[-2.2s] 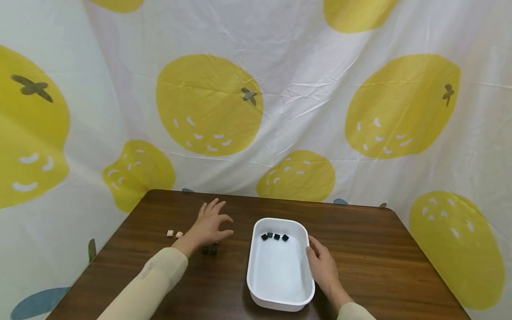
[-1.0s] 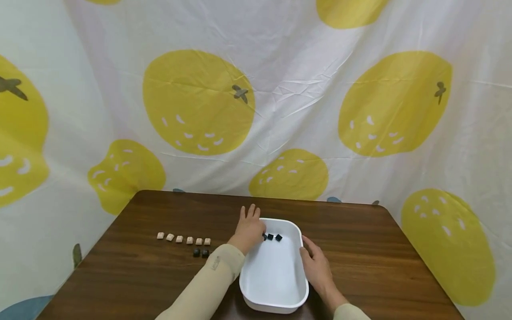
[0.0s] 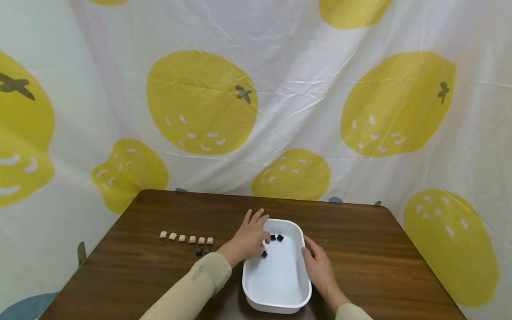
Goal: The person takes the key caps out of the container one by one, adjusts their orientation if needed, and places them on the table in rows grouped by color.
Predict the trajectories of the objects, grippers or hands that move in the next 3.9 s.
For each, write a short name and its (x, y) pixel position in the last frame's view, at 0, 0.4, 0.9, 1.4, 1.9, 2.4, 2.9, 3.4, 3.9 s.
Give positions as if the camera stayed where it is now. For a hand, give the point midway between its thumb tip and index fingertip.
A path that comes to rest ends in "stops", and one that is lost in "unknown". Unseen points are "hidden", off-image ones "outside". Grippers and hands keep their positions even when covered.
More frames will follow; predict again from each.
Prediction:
left hand: (268, 242) (268, 247) (262, 252) (269, 244) (268, 241) (271, 248) stops

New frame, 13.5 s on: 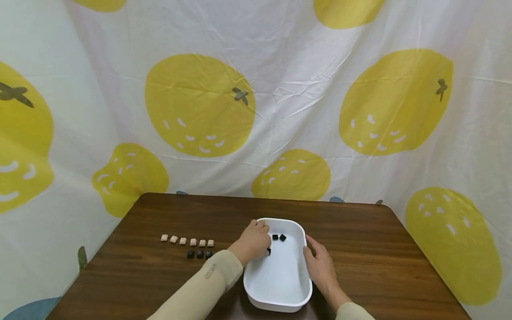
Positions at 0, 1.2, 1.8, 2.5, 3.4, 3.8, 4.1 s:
black key cap: (269, 252) (276, 256) (276, 256) (275, 259) (279, 254) (266, 239) (228, 232)
left hand: (269, 246) (275, 253) (277, 255) (276, 253) (280, 251) (267, 237) (232, 231)

